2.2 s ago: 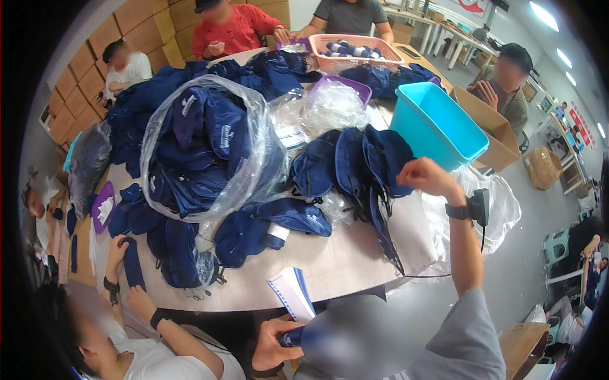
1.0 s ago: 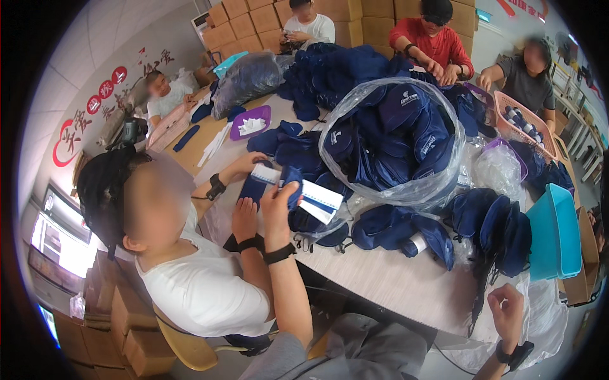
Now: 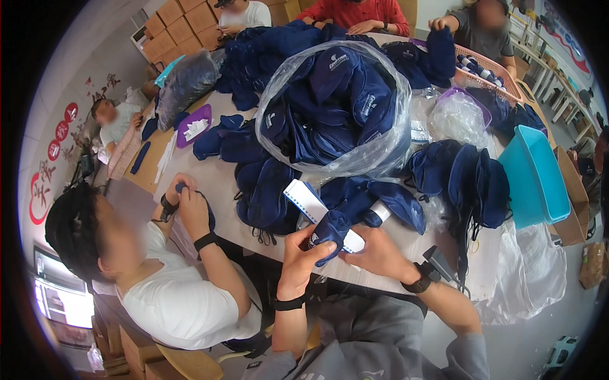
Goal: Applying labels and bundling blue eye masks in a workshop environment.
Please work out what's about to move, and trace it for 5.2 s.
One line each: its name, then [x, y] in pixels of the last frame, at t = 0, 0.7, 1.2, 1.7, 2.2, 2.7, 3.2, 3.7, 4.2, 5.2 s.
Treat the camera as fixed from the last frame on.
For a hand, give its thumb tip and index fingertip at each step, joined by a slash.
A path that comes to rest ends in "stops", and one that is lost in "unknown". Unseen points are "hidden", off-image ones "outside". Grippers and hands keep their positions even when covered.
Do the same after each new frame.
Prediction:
rolled navy eye mask bundle: [328, 234] [325, 259] [348, 254] [346, 258] [347, 259] [346, 259] [345, 259] [360, 297] [399, 280] [426, 263]
stack of white paper label strips: [322, 216] [289, 135] [303, 106] [284, 114] [289, 112] [284, 119] [286, 112] [279, 124] stops
single white paper label with blue edge: hidden hidden hidden hidden hidden hidden hidden [357, 248] [487, 271] [419, 281]
left hand: [330, 247]/[330, 229] [332, 267]/[321, 246] [349, 268]/[335, 251] [351, 269]/[338, 249] [351, 270]/[338, 249] [347, 268]/[338, 249] [350, 266]/[340, 247] [356, 310]/[357, 282] [398, 296]/[404, 266] [416, 280]/[436, 244]
right hand: [343, 256]/[345, 244] [287, 172]/[277, 155] [298, 128]/[296, 117] [276, 123]/[281, 126] [282, 126]/[291, 127] [293, 138]/[299, 126] [293, 127]/[298, 126] [407, 274]/[404, 270] [508, 272]/[507, 260] [413, 277]/[428, 247]

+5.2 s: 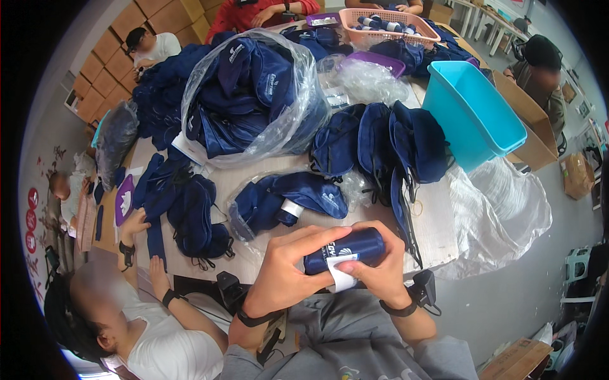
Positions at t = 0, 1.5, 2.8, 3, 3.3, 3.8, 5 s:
rolled navy eye mask bundle: [344, 251] [340, 265] [352, 277] [356, 283] [399, 272] [430, 263] [401, 261]
single white paper label with blue edge: [342, 272] [339, 285] [341, 221] [354, 290] [396, 230] [407, 298] [388, 266]
left hand: [339, 270]/[346, 228] [333, 282]/[344, 243] [360, 299]/[349, 267] [355, 288]/[355, 270] [389, 280]/[399, 253] [412, 281]/[435, 261] [381, 258]/[406, 241]
right hand: [333, 269]/[344, 231] [332, 277]/[343, 247] [358, 296]/[349, 253] [363, 301]/[354, 267] [395, 293]/[400, 267] [425, 284]/[413, 254] [406, 249]/[417, 244]

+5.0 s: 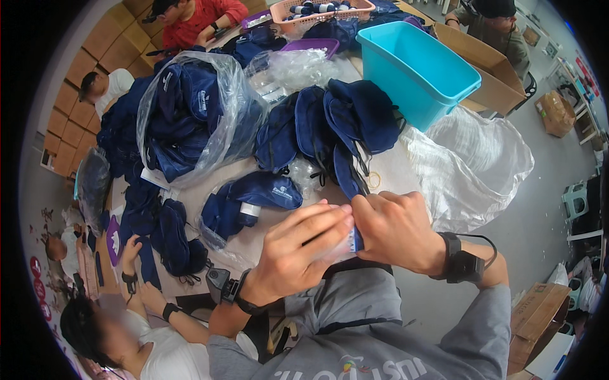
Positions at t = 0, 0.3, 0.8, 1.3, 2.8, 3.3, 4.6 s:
rolled navy eye mask bundle: [354, 239] [355, 250] [356, 245] [349, 233] [292, 247] [276, 213] [310, 265]
single white paper label with blue edge: [341, 247] [339, 271] [344, 269] [337, 253] [289, 242] [280, 206] [304, 273]
left hand: [330, 240]/[347, 219] [334, 258]/[346, 249] [329, 255]/[345, 240] [327, 248]/[341, 237] [295, 248]/[296, 240] [282, 211]/[285, 199] [293, 265]/[293, 246]
right hand: [361, 226]/[369, 218] [357, 239]/[366, 229] [348, 252]/[361, 234] [353, 243]/[358, 237] [339, 47]/[328, 38] [303, 215]/[295, 192] [315, 244]/[325, 243]

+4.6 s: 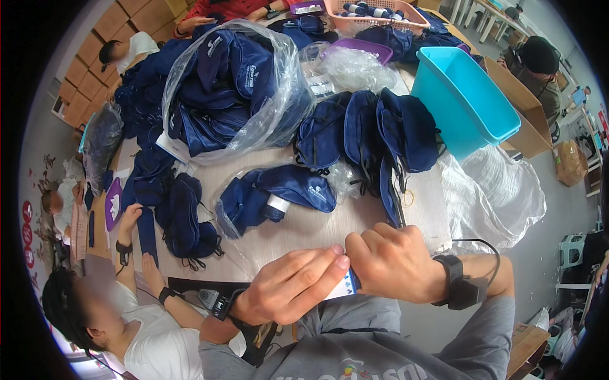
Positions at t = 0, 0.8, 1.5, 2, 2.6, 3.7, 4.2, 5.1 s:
rolled navy eye mask bundle: [348, 275] [347, 258] [389, 275] [415, 271] [432, 259] [434, 246] [442, 245] [431, 264]
single white paper label with blue edge: [341, 283] [356, 256] [391, 275] [415, 271] [432, 258] [434, 246] [443, 245] [431, 265]
left hand: [330, 274]/[341, 256] [360, 289]/[331, 224] [375, 263]/[372, 246] [402, 278]/[408, 246] [418, 280]/[426, 231] [417, 265]/[422, 210] [430, 259]/[431, 224] [414, 281]/[421, 237]
right hand: [354, 255]/[366, 255] [375, 262]/[381, 238] [393, 289]/[385, 254] [418, 279]/[425, 254] [432, 278]/[444, 242] [437, 265]/[440, 237] [441, 261]/[437, 228] [428, 280]/[436, 244]

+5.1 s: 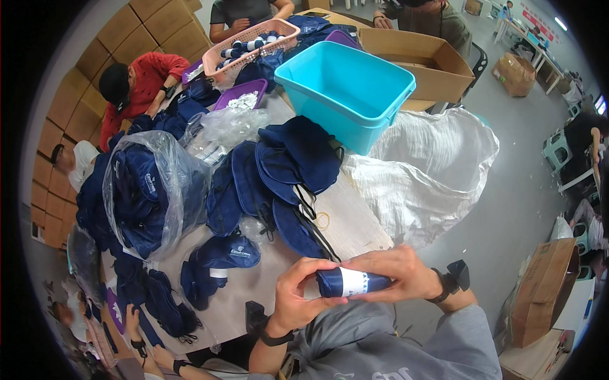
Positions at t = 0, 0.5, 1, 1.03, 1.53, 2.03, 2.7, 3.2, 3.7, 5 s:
rolled navy eye mask bundle: [353, 282] [338, 292] [452, 136] [453, 137] hidden hidden hidden hidden hidden hidden
single white paper label with blue edge: [354, 282] [350, 292] [453, 137] [453, 138] hidden hidden hidden hidden hidden hidden
left hand: [347, 301]/[331, 261] [341, 307]/[311, 268] [300, 317]/[297, 301] [309, 323]/[307, 309] [325, 340]/[325, 336] [321, 373]/[320, 371] [271, 325]/[271, 325] [250, 298]/[234, 291] [326, 374]/[321, 369] [297, 314]/[294, 313]
right hand: [357, 298]/[344, 264] [340, 284]/[328, 287] [467, 119]/[451, 140] [465, 120]/[450, 140] [461, 160]/[464, 156] [371, 312]/[367, 304] [264, 314]/[261, 304] [322, 347]/[316, 340] [362, 353]/[352, 346] [340, 337]/[345, 331]

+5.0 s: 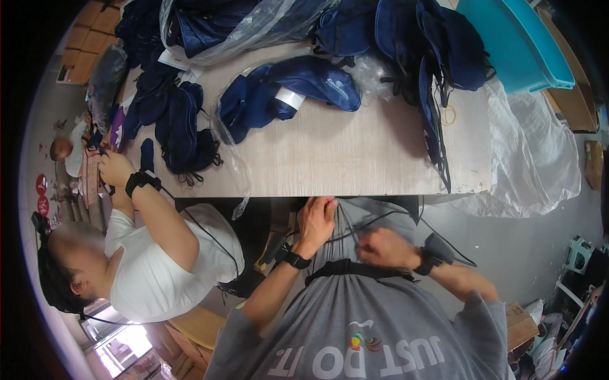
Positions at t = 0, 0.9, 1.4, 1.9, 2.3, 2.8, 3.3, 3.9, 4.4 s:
rolled navy eye mask bundle with white band: [288, 100] [288, 100] [288, 100] [285, 106] [332, 174] [392, 221] [416, 243] [444, 233] [567, 154]
left hand: [332, 201]/[330, 198] [316, 291]/[316, 289] [306, 285]/[308, 290] [297, 112]/[275, 89] [333, 195]/[320, 152] [368, 232]/[369, 186] [382, 243]/[392, 221] [418, 243]/[427, 197] [391, 175]/[390, 148]
right hand: [362, 251]/[368, 248] [364, 256]/[367, 250] [359, 257]/[361, 248] [350, 252]/[356, 243] [363, 213]/[375, 162] [385, 239]/[387, 195] [411, 260]/[419, 220] [431, 241]/[457, 207] [561, 161]/[563, 167]

